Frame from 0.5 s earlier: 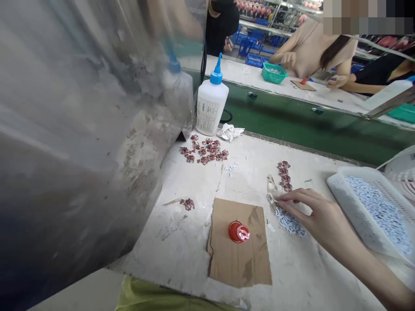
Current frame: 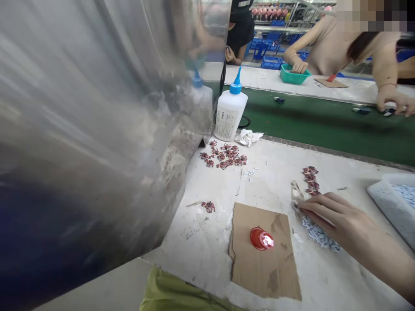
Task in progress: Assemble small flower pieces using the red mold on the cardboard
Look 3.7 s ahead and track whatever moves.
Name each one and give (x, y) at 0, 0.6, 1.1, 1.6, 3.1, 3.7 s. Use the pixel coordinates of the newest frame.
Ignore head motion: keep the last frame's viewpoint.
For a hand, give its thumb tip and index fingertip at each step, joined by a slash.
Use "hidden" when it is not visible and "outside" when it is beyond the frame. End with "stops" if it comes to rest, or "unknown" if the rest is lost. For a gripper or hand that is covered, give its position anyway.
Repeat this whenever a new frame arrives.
small dark red flower piece: hidden (222, 263) (226, 259) (225, 259) (237, 265) (232, 265)
tiny white and blue insert: hidden hidden hidden hidden (302, 250) (273, 240)
right hand: (308, 212)/(297, 208) (306, 212)/(298, 212) (301, 210)/(301, 210) (327, 257)/(305, 255) (313, 262)/(307, 253) (289, 245)/(277, 246)

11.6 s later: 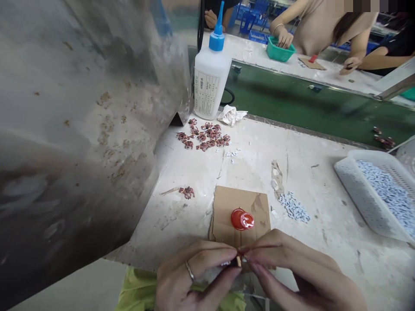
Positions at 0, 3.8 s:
small dark red flower piece: (237, 261) (291, 160)
left hand: (233, 268)/(238, 260) (206, 266)/(221, 257)
right hand: (253, 275)/(241, 263) (266, 226)/(257, 227)

